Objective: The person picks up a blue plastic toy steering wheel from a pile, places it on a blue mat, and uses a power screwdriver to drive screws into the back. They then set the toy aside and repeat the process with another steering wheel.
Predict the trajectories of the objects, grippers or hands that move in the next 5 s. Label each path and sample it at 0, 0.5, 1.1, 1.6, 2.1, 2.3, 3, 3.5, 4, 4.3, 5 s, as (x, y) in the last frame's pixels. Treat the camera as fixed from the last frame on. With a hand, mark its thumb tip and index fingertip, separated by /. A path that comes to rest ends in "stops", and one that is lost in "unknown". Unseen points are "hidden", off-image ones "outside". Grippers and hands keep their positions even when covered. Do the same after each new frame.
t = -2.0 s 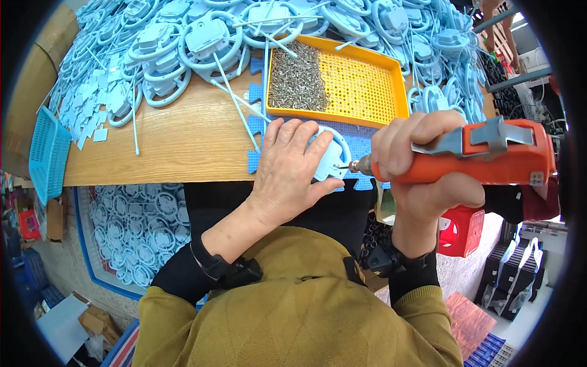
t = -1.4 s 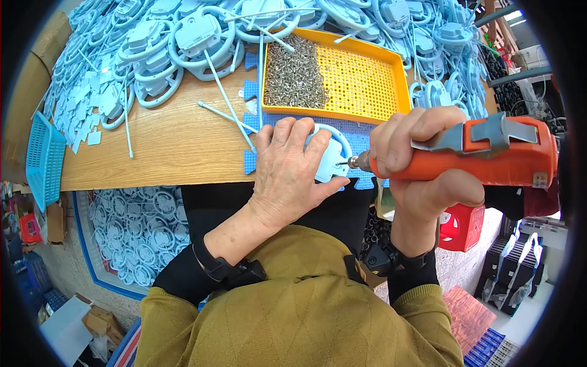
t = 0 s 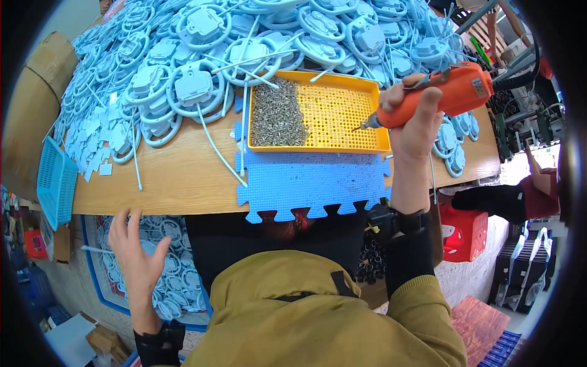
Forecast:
orange power screwdriver: (431, 96) (421, 93) (449, 132) (395, 142) (383, 117) (461, 146) (425, 88) (417, 82) (413, 81) (408, 77) (447, 85)
blue toy steering wheel: (195, 87) (204, 86) (302, 189) (300, 189) (292, 191) (197, 224) hidden hidden hidden hidden hidden
blue toy steering wheel: (147, 83) (147, 83) (147, 83) (147, 83) (147, 83) (147, 83) (153, 80) (137, 145) (301, 186) (303, 182) (319, 190)
left hand: (166, 238)/(142, 209) (213, 105)/(209, 58) (295, 224)/(321, 190) (295, 224)/(313, 193) (299, 227)/(307, 197) (213, 255)/(205, 225) (156, 78)/(145, 65) (144, 157)/(127, 128) (304, 213)/(298, 168) (305, 201)/(295, 162) (329, 145)/(327, 120)
right hand: (440, 94)/(407, 81) (424, 91)/(395, 82) (502, 167)/(427, 102) (409, 168)/(354, 125) (390, 143)/(343, 118) (488, 165)/(430, 117) (427, 83)/(401, 73) (415, 76)/(393, 73) (405, 65)/(392, 69) (396, 61)/(386, 70) (421, 67)/(410, 65)

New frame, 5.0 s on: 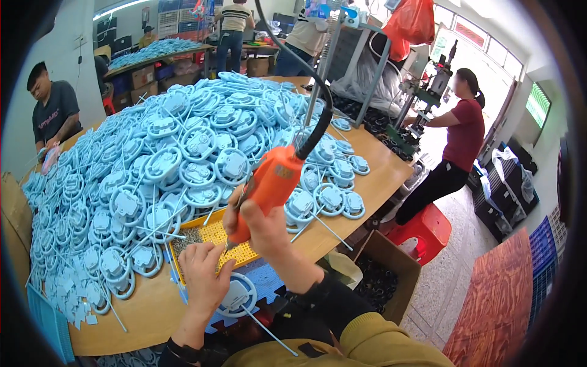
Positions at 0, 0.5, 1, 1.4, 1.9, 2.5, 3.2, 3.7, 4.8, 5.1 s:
orange power screwdriver: (264, 195) (262, 221) (259, 239) (238, 243) (219, 237) (270, 201) (293, 197) (297, 188) (295, 160) (295, 160)
blue toy steering wheel: hidden hidden hidden hidden hidden (236, 162) (248, 159) (273, 138) stops
left hand: (231, 264)/(220, 250) (231, 288)/(221, 286) (246, 300)/(223, 278) (247, 299)/(224, 279) (247, 296)/(224, 277) (146, 343)/(123, 331) (260, 204)/(264, 177) (263, 185)/(273, 161) (262, 181)/(270, 171) (257, 187)/(262, 174)
right hand: (237, 201)/(237, 198) (252, 247)/(226, 238) (263, 257)/(236, 242) (229, 264)/(217, 248) (211, 256)/(208, 247) (249, 223)/(248, 207) (278, 219)/(278, 199) (286, 215)/(287, 193) (346, 166)/(341, 143) (349, 161)/(344, 146)

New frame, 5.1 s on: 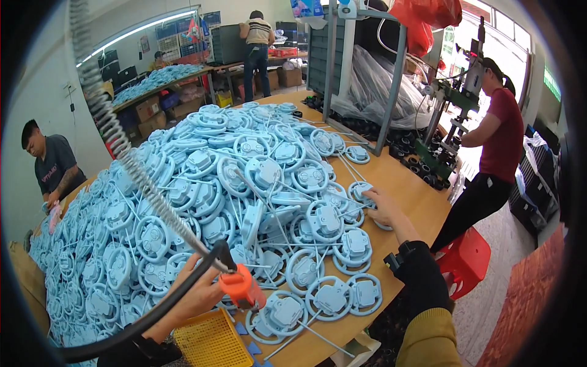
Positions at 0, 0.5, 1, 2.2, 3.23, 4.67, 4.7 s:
blue toy steering wheel: (383, 219) (383, 219) (383, 219) outside outside outside outside
blue toy steering wheel: (361, 193) (368, 192) (369, 189) hidden outside stops
left hand: (227, 294)/(232, 279) (209, 306)/(215, 293) (165, 327)/(166, 314) unknown
right hand: (369, 214)/(363, 192) (365, 206)/(368, 184) (372, 197)/(376, 183) outside outside outside outside

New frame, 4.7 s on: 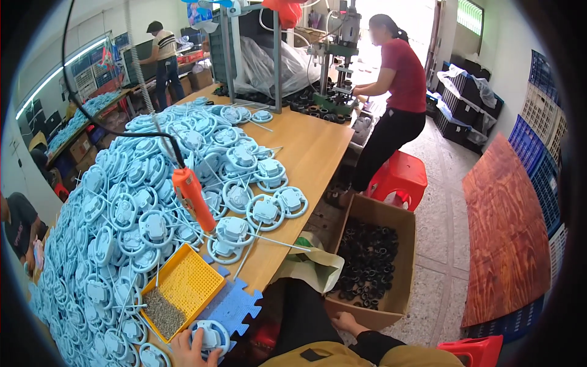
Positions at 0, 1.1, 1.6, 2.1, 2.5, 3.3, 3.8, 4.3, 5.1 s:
orange power screwdriver: (194, 199) (194, 199) (194, 199) (194, 199) (194, 199) (203, 219) (253, 218) (249, 223) (274, 182)
bunch of blue toy steering wheels: hidden hidden hidden hidden hidden (193, 172) (201, 151) (78, 173) (96, 251)
left hand: (215, 351)/(199, 330) (207, 362)/(201, 344) outside outside/(211, 353) (207, 359)/(202, 341) (201, 180)/(179, 155) (187, 144)/(187, 149) (49, 154)/(55, 153) (80, 266)/(77, 240)
right hand: (330, 319)/(331, 318) (235, 326)/(230, 324) (203, 316)/(198, 318) (213, 333)/(208, 335) (268, 338)/(261, 337) (198, 244)/(193, 225) (245, 246)/(232, 224) (237, 252)/(226, 227) (288, 187)/(267, 169)

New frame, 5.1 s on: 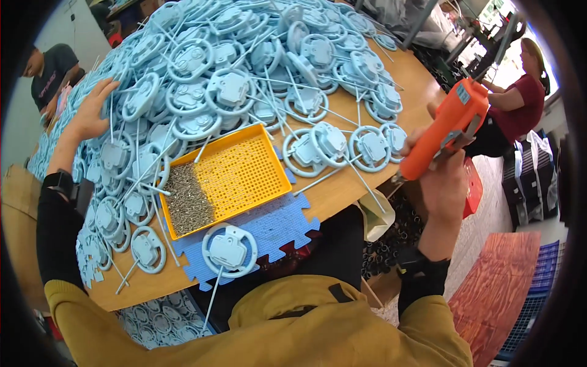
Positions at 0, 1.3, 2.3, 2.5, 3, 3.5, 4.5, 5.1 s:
orange power screwdriver: (442, 130) (488, 134) (394, 113) (373, 111) (322, 78) stops
bunch of blue toy steering wheels: hidden (357, 72) (322, 56) (317, 32) (209, 1) (123, 74) (127, 99) hidden
blue toy steering wheel: hidden (415, 68) (415, 68) (415, 68) (372, 73) (405, 47) hidden hidden
left hand: (104, 113)/(114, 81) (384, 92)/(376, 81) (339, 33)/(344, 20) (322, 10)/outside outside (95, 62)/(93, 62) (87, 86)/(72, 91) (181, 247)/(153, 212)
right hand: (469, 154)/(429, 107) (463, 151)/(463, 136) (399, 137)/(396, 105) (384, 139)/(376, 102) (366, 74)/(375, 68) (404, 41)/(410, 47) (407, 82)/(413, 79) (423, 84)/(413, 81)

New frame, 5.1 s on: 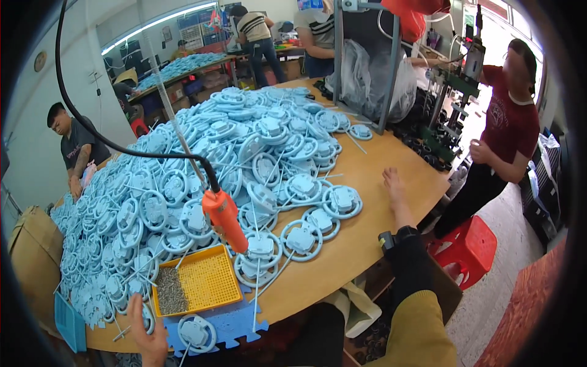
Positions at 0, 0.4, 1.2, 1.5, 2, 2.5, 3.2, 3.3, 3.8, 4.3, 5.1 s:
orange power screwdriver: (225, 220) (225, 220) (225, 220) (225, 220) (225, 220) (225, 220) (225, 220) (225, 220) (216, 229) (178, 253) (187, 248)
blue toy steering wheel: (196, 333) (196, 333) (200, 335) (203, 333) (194, 334) (191, 333) (180, 334) stops
blue toy steering wheel: (301, 240) (301, 240) (305, 235) (306, 230) (243, 344) (215, 327) (219, 322) stops
bunch of blue toy steering wheels: hidden hidden hidden (124, 226) (124, 226) (124, 226) (124, 226) (124, 226) (139, 203) (54, 262) (130, 299)
left hand: (157, 323)/(139, 297) (215, 330)/(207, 307) (203, 341)/(191, 322) (210, 347)/(187, 325) (200, 344)/(178, 323) (199, 343)/(176, 322) (182, 332)/(159, 310) (169, 288)/(150, 264) (155, 205)/(156, 187) (48, 271)/(52, 244) (177, 302)/(177, 295)
right hand: (394, 168)/(387, 167) (432, 142)/(422, 138) (304, 246)/(302, 228) (309, 234)/(306, 215) (250, 346)/(243, 327) (226, 335)/(208, 319) (253, 276)/(265, 239) (256, 237)/(269, 193) (236, 213)/(231, 196) (182, 247)/(181, 228) (191, 242)/(191, 230)

